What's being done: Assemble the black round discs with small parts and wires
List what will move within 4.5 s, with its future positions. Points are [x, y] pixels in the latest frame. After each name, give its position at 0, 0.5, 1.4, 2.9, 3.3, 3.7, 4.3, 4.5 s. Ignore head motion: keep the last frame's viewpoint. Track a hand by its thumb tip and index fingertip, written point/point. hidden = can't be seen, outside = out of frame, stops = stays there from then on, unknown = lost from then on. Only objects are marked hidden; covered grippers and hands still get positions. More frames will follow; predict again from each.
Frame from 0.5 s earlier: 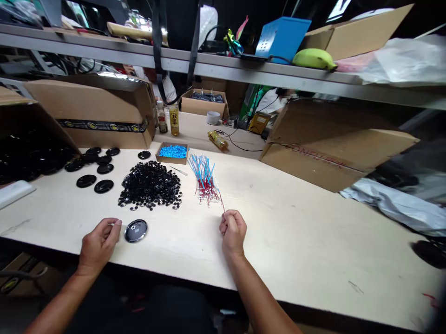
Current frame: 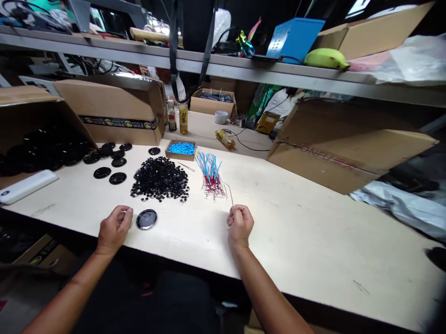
thin red wire with light blue sleeve: [231, 198] [222, 212] [146, 253] [138, 273] [138, 279] [146, 265] [139, 267] [128, 274]
left hand: [133, 210]/[131, 214] [118, 218]/[120, 219] [143, 264]/[147, 267] [124, 290]/[131, 298] [126, 299]/[128, 310] [125, 291]/[130, 302] [125, 281]/[127, 287] [124, 281]/[127, 285]
right hand: [234, 210]/[233, 211] [224, 227]/[223, 230] [146, 295]/[147, 295] [127, 274]/[138, 279] [124, 289]/[136, 272] [121, 288]/[136, 266] [126, 279]/[137, 272] [133, 277]/[138, 282]

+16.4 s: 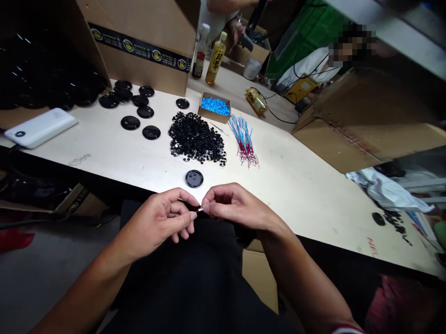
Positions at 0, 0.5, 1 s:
thin red wire with light blue sleeve: [199, 210] [211, 211] [219, 193]
left hand: [200, 213]/[199, 208] [212, 213]/[211, 204] [191, 186]/[182, 172]
right hand: [204, 209]/[204, 213] [216, 215]/[216, 217] [232, 198]/[232, 201]

